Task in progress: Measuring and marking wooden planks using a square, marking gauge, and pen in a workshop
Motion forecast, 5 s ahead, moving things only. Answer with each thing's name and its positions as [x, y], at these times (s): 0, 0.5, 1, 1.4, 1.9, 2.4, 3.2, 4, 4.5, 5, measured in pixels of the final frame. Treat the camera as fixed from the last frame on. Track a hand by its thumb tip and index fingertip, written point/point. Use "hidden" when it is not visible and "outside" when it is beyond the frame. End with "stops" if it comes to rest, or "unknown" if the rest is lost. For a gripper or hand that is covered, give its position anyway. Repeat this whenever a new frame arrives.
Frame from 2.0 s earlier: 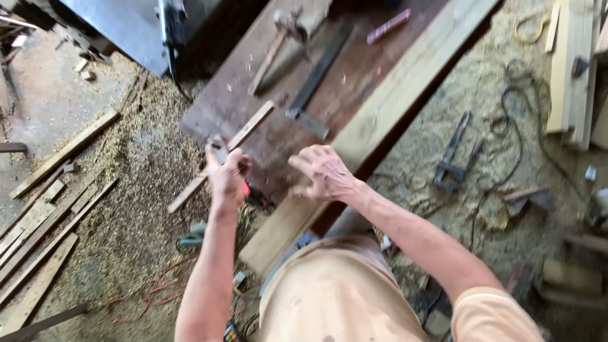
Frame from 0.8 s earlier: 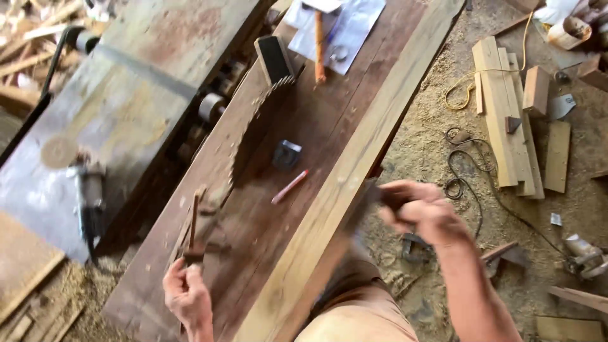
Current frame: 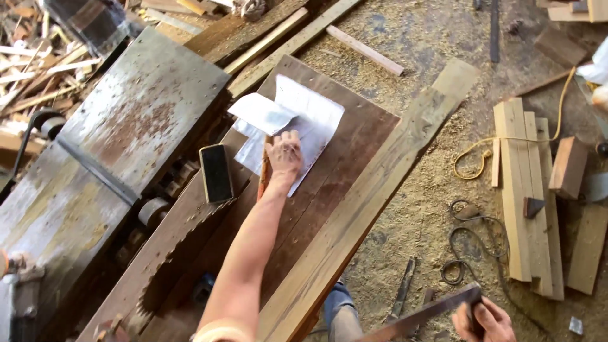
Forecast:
metal try square: [432, 312] [299, 296] outside outside outside outside outside outside outside outside
long pale wooden plank: [356, 214] [356, 214] [356, 214] [356, 214] [356, 214] [356, 214] outside outside outside outside
left hand: [291, 143]/[293, 142] outside outside outside outside outside outside outside outside outside
right hand: [476, 305]/[467, 317] [309, 286]/[307, 280] outside outside outside outside outside outside outside outside

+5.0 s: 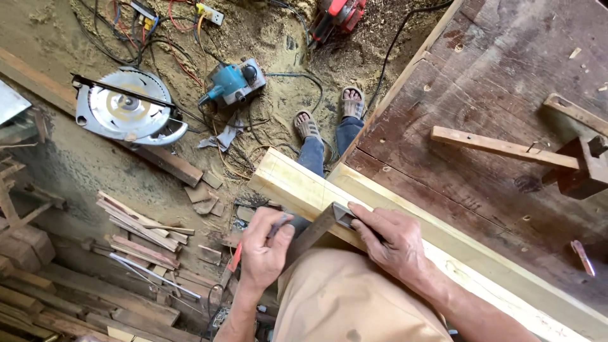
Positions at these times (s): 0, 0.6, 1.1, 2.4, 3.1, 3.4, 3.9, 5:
metal try square: [316, 228] [320, 220] stops
blue ballpoint pen: [278, 225] [258, 274] [283, 260] [275, 271] [287, 251] [283, 254] [281, 259] [278, 258]
left hand: [289, 229]/[291, 220] [279, 266]/[282, 254] [303, 244]/[303, 233] [293, 275]/[297, 269] [300, 251]/[305, 231] [298, 248]/[304, 235] [296, 254]/[299, 240] [292, 247]/[296, 236]

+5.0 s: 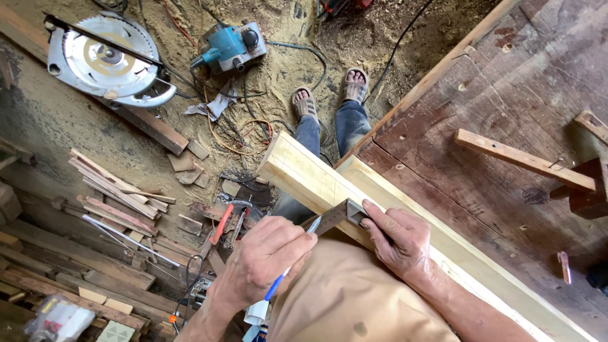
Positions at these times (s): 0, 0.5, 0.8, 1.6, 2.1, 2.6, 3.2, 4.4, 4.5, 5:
metal try square: [333, 216] [329, 215] [312, 173] [316, 163] [334, 171] [328, 193] [342, 185] [332, 188] [339, 182] [333, 177]
blue ballpoint pen: [292, 258] [290, 244] [255, 218] [262, 214] [293, 207] [254, 229] [321, 209] [293, 235] [308, 215] [287, 230]
long pale wooden plank: [456, 279] [456, 279] [459, 285] [482, 267] [465, 263] stops
left hand: [306, 247]/[312, 237] [306, 233]/[299, 228] [272, 212]/[281, 222] [265, 221]/[269, 221] [303, 206]/[305, 209] [271, 225]/[276, 210] [333, 199]/[339, 191] [309, 227]/[315, 219] [325, 205]/[332, 197] [301, 229]/[306, 221]
right hand: [366, 219]/[366, 202] [369, 219]/[368, 202] [362, 265]/[403, 209] [398, 228]/[413, 215] [419, 160]/[422, 145] [372, 191]/[384, 169] [373, 192]/[383, 169] [373, 190]/[380, 171] [371, 190]/[378, 171] [367, 189]/[375, 171]

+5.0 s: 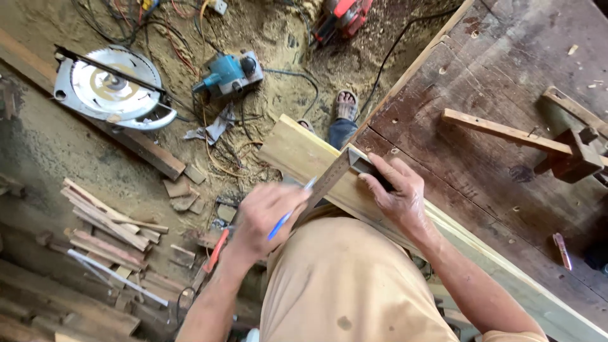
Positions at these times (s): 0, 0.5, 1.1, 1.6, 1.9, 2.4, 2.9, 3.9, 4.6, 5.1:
wooden marking gauge with long beam: [574, 155] [574, 155] [574, 155] [559, 149] [484, 224] [362, 160] [329, 155] [312, 146] [324, 152] [327, 156]
metal try square: [331, 177] [341, 182] [500, 202] [439, 205] stops
blue ballpoint pen: [291, 210] [249, 217] [435, 162] [451, 173] stops
left hand: [305, 204]/[310, 196] [259, 228]/[257, 226] [429, 164]/[420, 158] [521, 136]/[577, 117] [485, 210]/[512, 224] [341, 188]/[400, 135] [304, 167]/[351, 153] [285, 159]/[334, 139] [295, 160]/[342, 146] [303, 169]/[349, 151]
right hand: [365, 175]/[371, 156] [393, 169]/[394, 158] [537, 237]/[554, 234] [461, 250]/[479, 255] [491, 310]/[503, 266] [334, 213]/[340, 188] [315, 203]/[379, 192] [316, 188]/[365, 174] [306, 196]/[368, 187] [292, 182]/[363, 178]

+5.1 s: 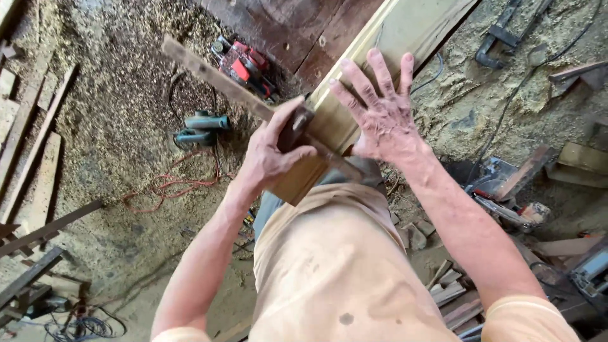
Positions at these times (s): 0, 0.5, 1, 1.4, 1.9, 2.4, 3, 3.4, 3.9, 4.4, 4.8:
wooden marking gauge with long beam: [295, 128] [196, 178] [250, 154] [210, 150] [194, 140] outside hidden hidden hidden hidden hidden
long pale wooden plank: [404, 40] [399, 56] [417, 27] [434, 3] outside outside outside outside outside outside outside
left hand: [314, 150]/[299, 101] [207, 181]/[182, 162] [257, 147]/[233, 133] [210, 140]/[198, 133] [185, 145]/[164, 137] outside unknown
right hand: [331, 161]/[334, 82] [337, 146]/[334, 109] [372, 112]/[346, 86] [364, 122]/[365, 70] [470, 71]/[459, 40] outside outside unknown

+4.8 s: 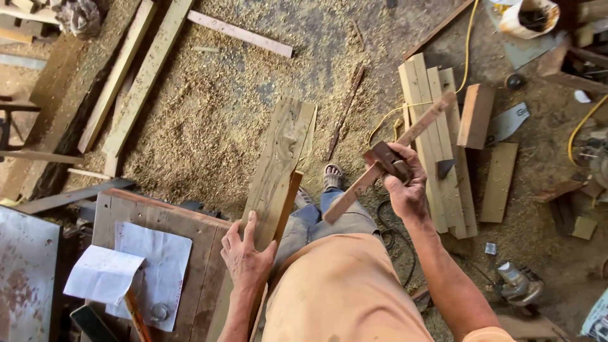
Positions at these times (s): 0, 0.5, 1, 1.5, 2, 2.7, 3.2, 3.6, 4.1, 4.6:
wooden marking gauge with long beam: [388, 162] [261, 210] [236, 157] [254, 139] [262, 104] [260, 115] [261, 116] [262, 114] [265, 106] [270, 105]
long pale wooden plank: [261, 219] [280, 233] [280, 233] [280, 234] [277, 232] [285, 244] [282, 243] [279, 239] [276, 241] [275, 247]
left hand: [273, 244]/[253, 214] [260, 253]/[241, 177] [249, 171]/[226, 133] [273, 148]/[249, 114] [281, 115]/[260, 79] [280, 125]/[261, 91] [281, 126]/[261, 89] [281, 125]/[262, 86] [285, 116]/[266, 80] [289, 117]/[268, 77]
right hand: [386, 177]/[391, 150] [285, 212]/[269, 188] [317, 124]/[320, 115] [305, 95]/[294, 95] [303, 70]/[285, 91] [313, 184]/[309, 160] [281, 172]/[286, 158] [284, 171]/[290, 161] [278, 174]/[287, 159] [282, 182]/[301, 161]

